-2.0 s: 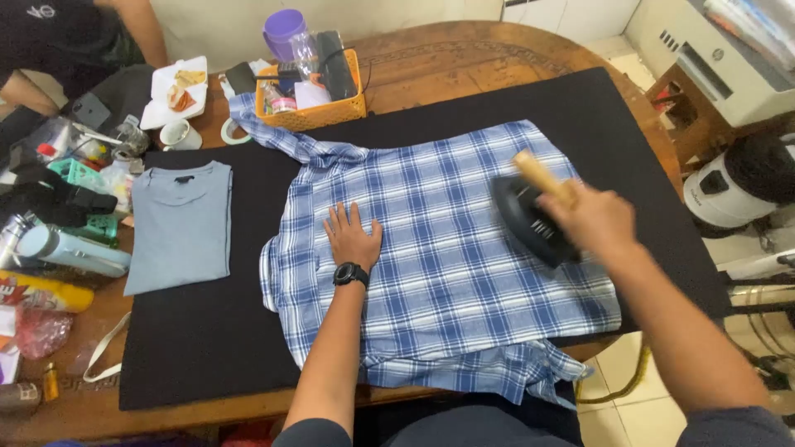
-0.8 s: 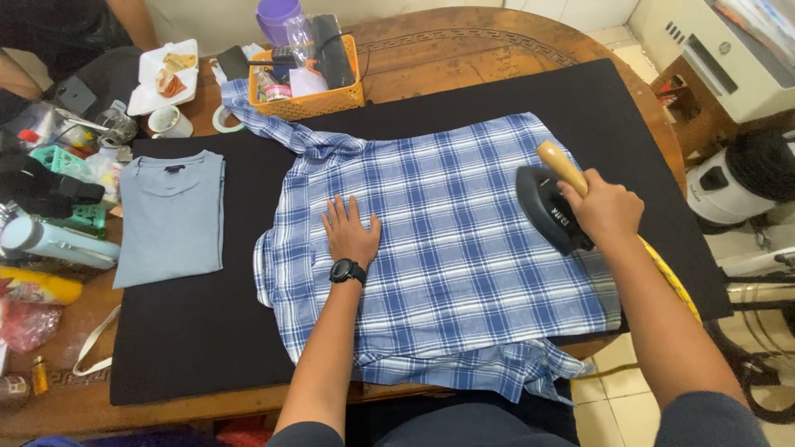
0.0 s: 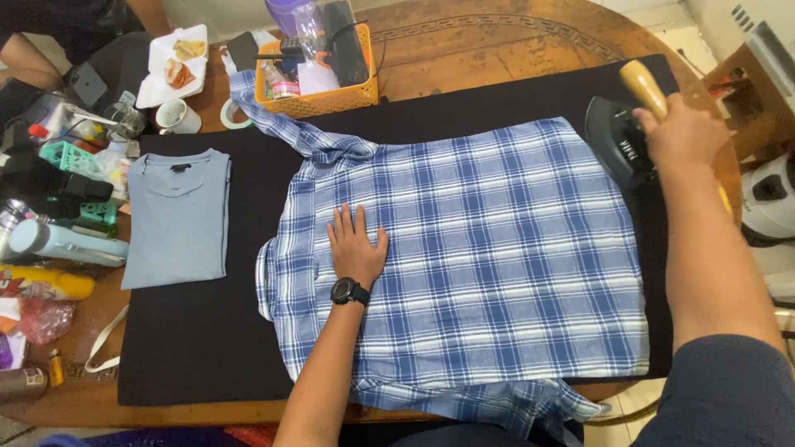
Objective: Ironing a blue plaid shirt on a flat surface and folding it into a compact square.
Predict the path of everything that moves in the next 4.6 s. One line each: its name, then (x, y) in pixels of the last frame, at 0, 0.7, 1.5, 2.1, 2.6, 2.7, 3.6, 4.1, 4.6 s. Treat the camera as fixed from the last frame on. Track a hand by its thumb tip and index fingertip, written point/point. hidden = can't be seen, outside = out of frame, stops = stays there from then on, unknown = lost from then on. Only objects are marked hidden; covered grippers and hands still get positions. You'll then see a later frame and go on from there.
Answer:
blue plaid shirt: (460, 267) (462, 266) (447, 283) (452, 282) (437, 288) (439, 287) (468, 261) (463, 276) (458, 283)
black iron with wooden handle: (625, 137) (632, 115) stops
left hand: (381, 229)/(360, 206) (317, 170)/(296, 159) (293, 215)/(282, 225) (338, 256)/(323, 244) (336, 258)/(325, 248) (335, 258)/(323, 248) (301, 251)/(300, 246) (290, 243)/(303, 248) (303, 237)/(306, 235)
right hand: (630, 105)/(665, 118) (558, 122)/(553, 98) (572, 196)/(562, 186) (457, 157)/(458, 153) (324, 162)/(324, 154) (332, 184)/(325, 183) (263, 274)/(273, 265) (495, 251)/(510, 236) (591, 190)/(597, 192)

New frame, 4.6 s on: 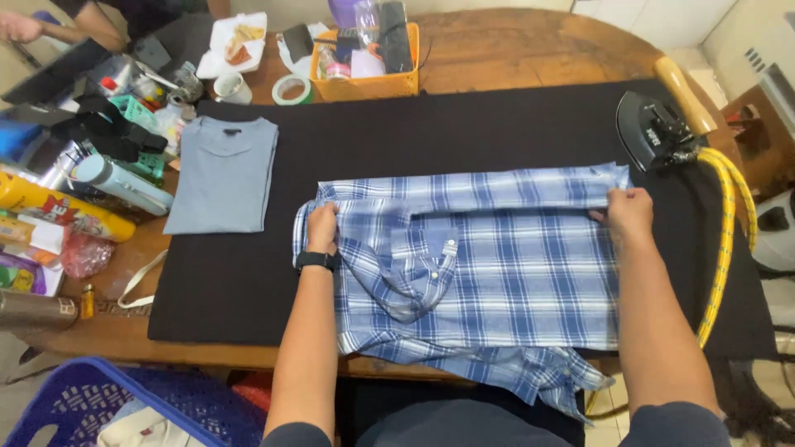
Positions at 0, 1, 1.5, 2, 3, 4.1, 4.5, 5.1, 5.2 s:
left hand: (336, 208)/(337, 208) (355, 192)/(354, 186) (332, 190)/(351, 189) (345, 193)/(354, 189) (352, 201)/(362, 205) (353, 207)/(350, 210) (350, 194)/(348, 201) (358, 191)/(348, 199) (355, 185)/(344, 183)
right hand: (613, 192)/(619, 194) (553, 187)/(572, 167) (454, 268)/(444, 263) (555, 236)/(569, 218) (580, 193)/(588, 173) (627, 197)/(632, 192) (607, 183)/(624, 151) (609, 188)/(622, 166) (610, 187)/(621, 166)

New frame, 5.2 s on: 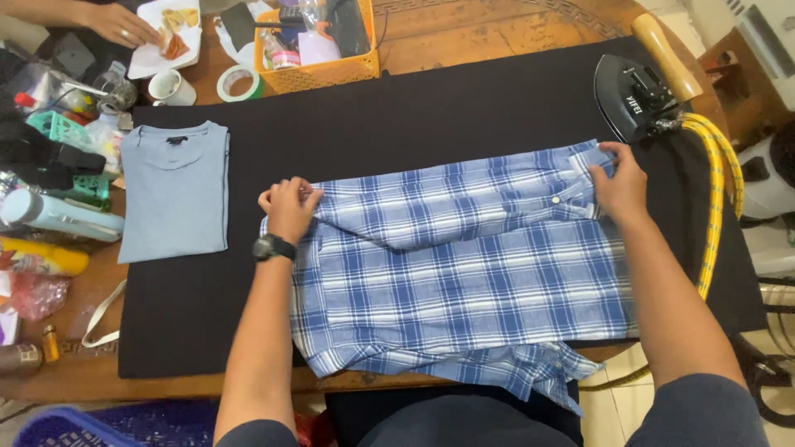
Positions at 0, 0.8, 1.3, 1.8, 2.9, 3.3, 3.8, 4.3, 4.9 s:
blue plaid shirt: (457, 258) (452, 258) (453, 258) (460, 259) (455, 253) (458, 248) (450, 242) (445, 213) (447, 199)
left hand: (321, 192)/(309, 191) (335, 205)/(329, 199) (332, 197)/(331, 197) (322, 213)/(324, 208) (305, 180)/(292, 187) (284, 206)/(270, 197) (318, 313)/(296, 335) (285, 243)/(286, 256) (412, 270)/(409, 266)
right hand: (593, 169)/(603, 146) (546, 183)/(550, 161) (565, 161)/(574, 153) (591, 164)/(594, 159) (576, 159)/(590, 160) (595, 166)/(634, 153) (597, 275)/(607, 288) (605, 192)/(612, 175) (499, 312)/(509, 293)

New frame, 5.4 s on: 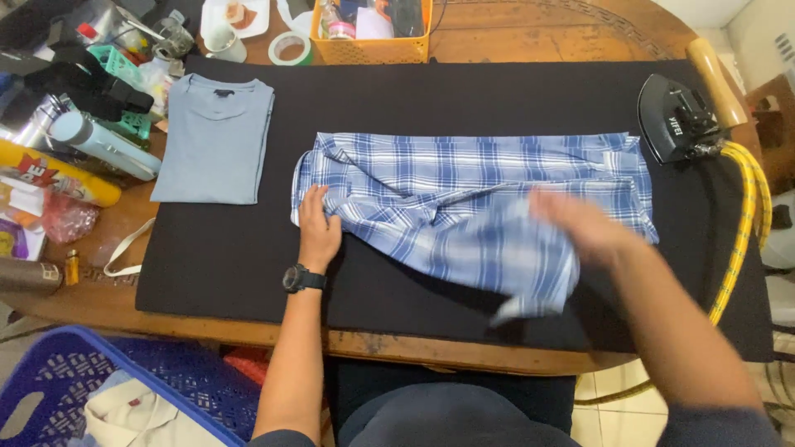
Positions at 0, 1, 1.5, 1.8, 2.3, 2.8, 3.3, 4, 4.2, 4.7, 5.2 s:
left hand: (331, 219)/(327, 189) (305, 207)/(304, 216) (320, 207)/(314, 212) (314, 209)/(314, 222) (313, 230)/(309, 244) (324, 234)/(314, 230) (387, 236)/(371, 210) (387, 238)/(371, 211) (386, 238)/(371, 211) (382, 236)/(367, 209) (380, 236)/(359, 208)
right hand: (535, 195)/(521, 199) (620, 217)/(640, 216) (595, 217)/(610, 177) (621, 217)/(627, 204) (629, 251)/(630, 221) (629, 246)/(647, 229) (535, 186)/(546, 167) unknown

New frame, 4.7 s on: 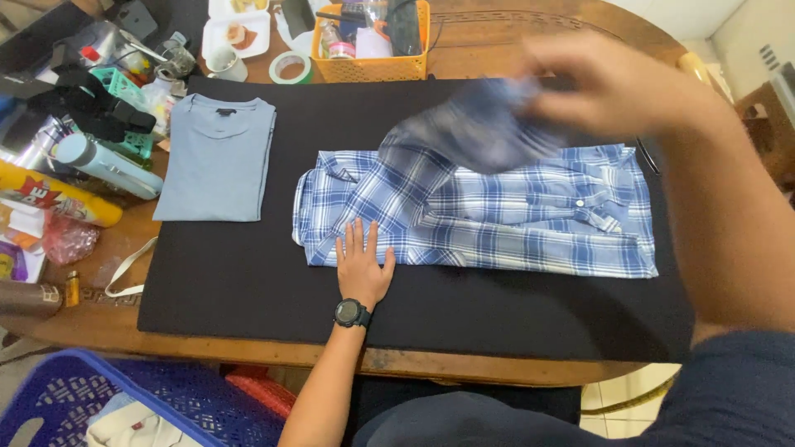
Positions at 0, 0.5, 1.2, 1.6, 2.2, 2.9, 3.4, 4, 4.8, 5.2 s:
left hand: (390, 250)/(375, 223) (389, 250)/(368, 223) (361, 208)/(353, 202) (354, 201)/(348, 196) (385, 232)/(382, 220) (382, 232)/(369, 201) (374, 219)/(379, 204) (416, 238)/(395, 208) (460, 260)/(449, 227) (422, 243)/(412, 222)
right hand: (522, 111)/(515, 113) (635, 292)/(609, 290) (613, 216)/(618, 208) (615, 215)/(629, 202) (575, 299)/(563, 276) (622, 233)/(613, 226) (621, 234)/(616, 229) (602, 211)/(627, 218) (648, 208)/(665, 189) (610, 188)/(633, 177)

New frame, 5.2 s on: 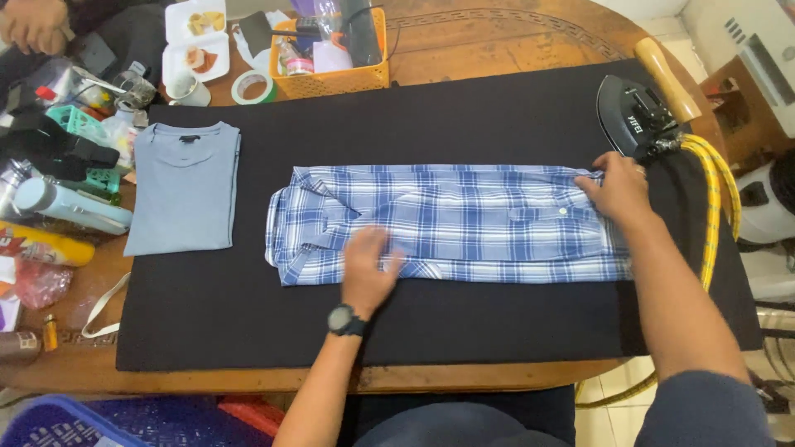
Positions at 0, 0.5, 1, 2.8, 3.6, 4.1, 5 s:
black iron with wooden handle: (640, 114) (640, 114) (640, 114) (618, 166) (623, 174) (630, 182) (618, 128)
left hand: (394, 254)/(383, 234) (296, 246)/(294, 247) (343, 251)/(329, 235) (436, 238)/(429, 209) stops
right hand: (580, 179)/(603, 166) (591, 218)/(598, 214) (571, 215)/(595, 191) (636, 132)/(652, 125) (639, 147)/(666, 149) (648, 160)/(669, 146) (621, 100)/(646, 91)

